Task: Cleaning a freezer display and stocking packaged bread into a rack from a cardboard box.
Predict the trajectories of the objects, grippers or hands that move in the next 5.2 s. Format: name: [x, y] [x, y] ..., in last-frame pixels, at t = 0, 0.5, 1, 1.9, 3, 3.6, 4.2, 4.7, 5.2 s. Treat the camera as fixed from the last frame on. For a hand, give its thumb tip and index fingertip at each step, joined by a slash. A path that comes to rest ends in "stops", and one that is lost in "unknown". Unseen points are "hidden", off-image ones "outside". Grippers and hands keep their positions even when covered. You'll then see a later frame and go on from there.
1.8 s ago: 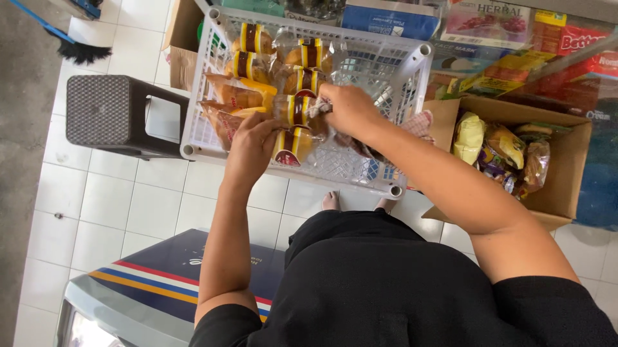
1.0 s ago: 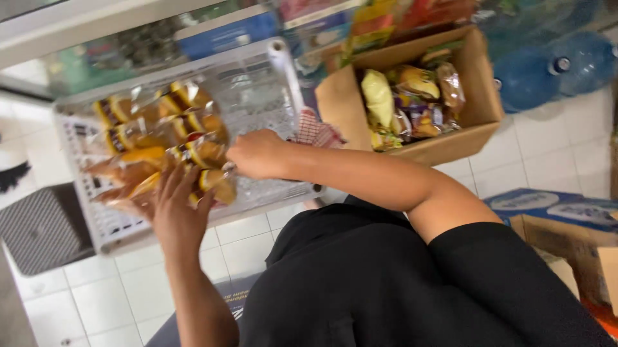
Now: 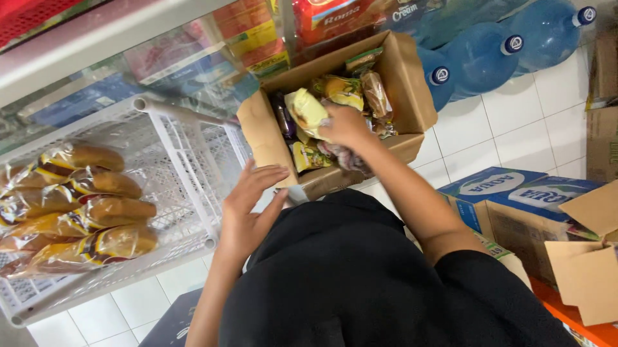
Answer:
red and white checkered cloth: [346, 156] [438, 149] [431, 124] [444, 122] [406, 134] [364, 115] [368, 160] [312, 193] [315, 166]
pale yellow bread packet: hidden [304, 114] [304, 114] [304, 114] [304, 114] [297, 117] [343, 125] [287, 169] [247, 168]
pale yellow bread packet: [308, 112] [380, 135] [352, 132] [369, 107] [363, 114] stops
left hand: [284, 191]/[281, 175] [311, 173]/[306, 165] [305, 147]/[306, 144] [285, 130]/[273, 109] [309, 158]/[311, 150] [306, 166]/[307, 156] [342, 160]/[318, 110] [304, 179]/[302, 155] [247, 171]/[264, 154]
right hand: [321, 134]/[326, 109] [405, 128]/[398, 123] [359, 148]/[360, 119] [385, 106]/[388, 90] [370, 106]/[390, 104] [300, 108]/[300, 97] [351, 139]/[350, 131] [287, 181]/[270, 170] [258, 202]/[235, 185]

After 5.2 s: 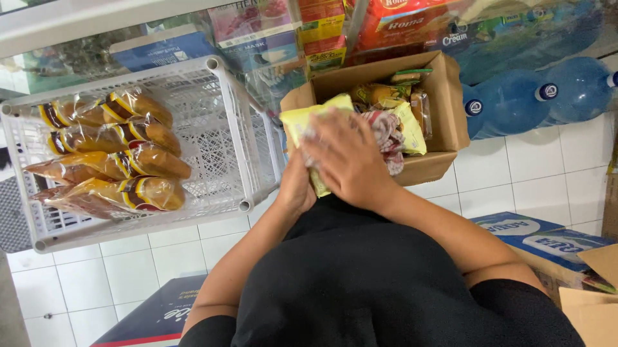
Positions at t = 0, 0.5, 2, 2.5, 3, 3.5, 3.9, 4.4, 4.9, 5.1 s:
red and white checkered cloth: [382, 137] [364, 161] [371, 173] [480, 180] [493, 161] [465, 151] [466, 150] [446, 121] [347, 89] [306, 103]
pale yellow bread packet: [309, 135] [315, 160] [186, 106] stops
pale yellow bread packet: [409, 127] [409, 127] [409, 127] [409, 127] [409, 127] [397, 122] [406, 125] [362, 134] [328, 127] [332, 150]
left hand: [306, 140]/[320, 131] [283, 145]/[297, 134] [163, 92]/[163, 84] [159, 98]/[157, 97] [177, 113]/[175, 110] [202, 118]/[201, 107] [339, 145]/[330, 111] [345, 117]/[352, 105] [296, 125]/[314, 104] [290, 129]/[313, 122]
right hand: [318, 164]/[304, 141] [367, 127]/[352, 99] [369, 125]/[369, 111] [517, 132]/[521, 119] [499, 103]/[504, 93] [395, 143]/[421, 128] [427, 131]/[427, 112] [480, 72]/[475, 60] [314, 152]/[303, 132] [337, 116]/[312, 96]

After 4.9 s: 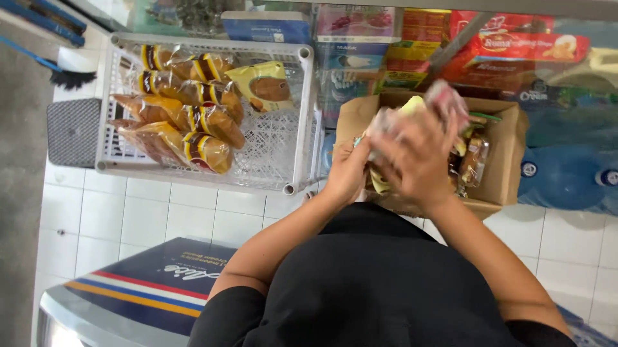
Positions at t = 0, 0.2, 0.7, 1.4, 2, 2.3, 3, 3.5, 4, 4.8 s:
red and white checkered cloth: [430, 111] [387, 112] [375, 219] [435, 183] [564, 234] [580, 227] [510, 207] [501, 186] [447, 178] [445, 176]
pale yellow bread packet: [391, 140] [386, 161] [363, 152] [257, 95] [277, 108] [277, 107] [263, 104] stops
yellow and white snack packet: hidden hidden hidden hidden [437, 173] [437, 173] [437, 173] [430, 168] [415, 145] hidden
left hand: [368, 129]/[387, 115] [359, 130]/[380, 131] [315, 121]/[331, 106] [231, 86]/[232, 74] [271, 109]/[272, 89] [278, 123]/[279, 92] [328, 120]/[327, 108] [320, 125]/[323, 115] [318, 132]/[320, 125] [393, 167]/[399, 155]
right hand: [377, 157]/[376, 136] [413, 131]/[392, 108] [394, 203]/[367, 157] [450, 157]/[457, 137] outside outside [474, 160]/[474, 160] [436, 164]/[441, 154] [430, 157]/[439, 164] [396, 172]/[396, 173]

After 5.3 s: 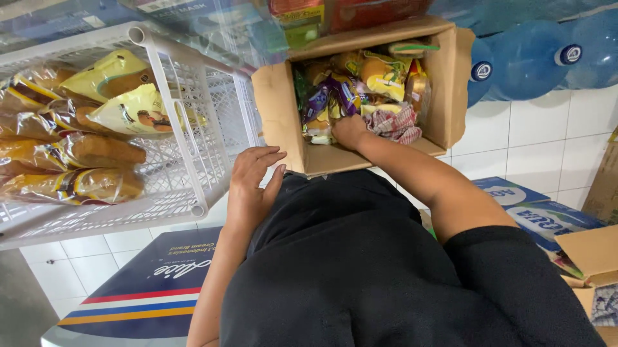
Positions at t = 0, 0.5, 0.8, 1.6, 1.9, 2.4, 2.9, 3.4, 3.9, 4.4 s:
red and white checkered cloth: [393, 122] [402, 129] [407, 140] [269, 160] [249, 263] [229, 229] [278, 225] [301, 199] [359, 197] [482, 184]
pale yellow bread packet: [322, 131] [340, 125] [335, 145] [300, 226] [201, 218] [61, 190] [138, 167] [138, 176] [123, 169] [125, 161]
left hand: [282, 168]/[282, 155] [306, 145]/[289, 108] [333, 122]/[346, 100] [253, 187]/[282, 161] [117, 225]/[130, 191] [27, 197]/[21, 189] [116, 164]/[104, 159] [133, 165]/[134, 139] [142, 163]/[148, 129] [149, 170]/[162, 138]
right hand: [340, 132]/[342, 133] [371, 117]/[366, 110] [386, 112]/[382, 101] [357, 158]/[276, 153] [242, 249]/[243, 180] [223, 197]/[224, 174] [281, 186]/[285, 163] [308, 161]/[311, 142] [380, 160]/[392, 139] [536, 145]/[542, 136]

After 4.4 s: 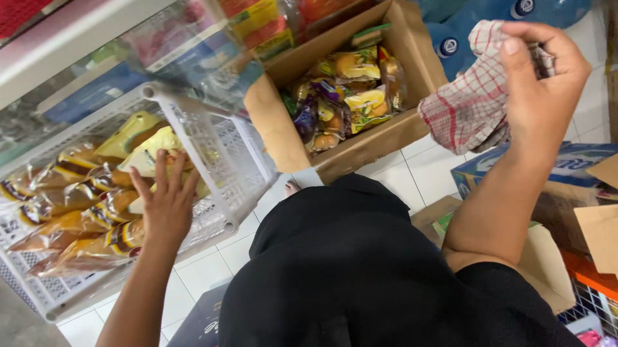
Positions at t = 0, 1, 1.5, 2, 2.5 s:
red and white checkered cloth: [473, 96] [390, 91] [400, 74] [411, 104] [406, 82]
pale yellow bread packet: [169, 193] [178, 168] stops
yellow-green wrapped round bun: [355, 65] [355, 65] [363, 39] [334, 94] [331, 113]
left hand: [189, 198]/[194, 167] [268, 157]/[255, 137] [275, 154]/[266, 134] [290, 152]/[282, 134] [309, 152]/[303, 132]
right hand: [502, 43]/[504, 36] [349, 103]/[345, 98] [379, 51]/[386, 42] [351, 113]/[357, 111] [365, 97]/[369, 88]

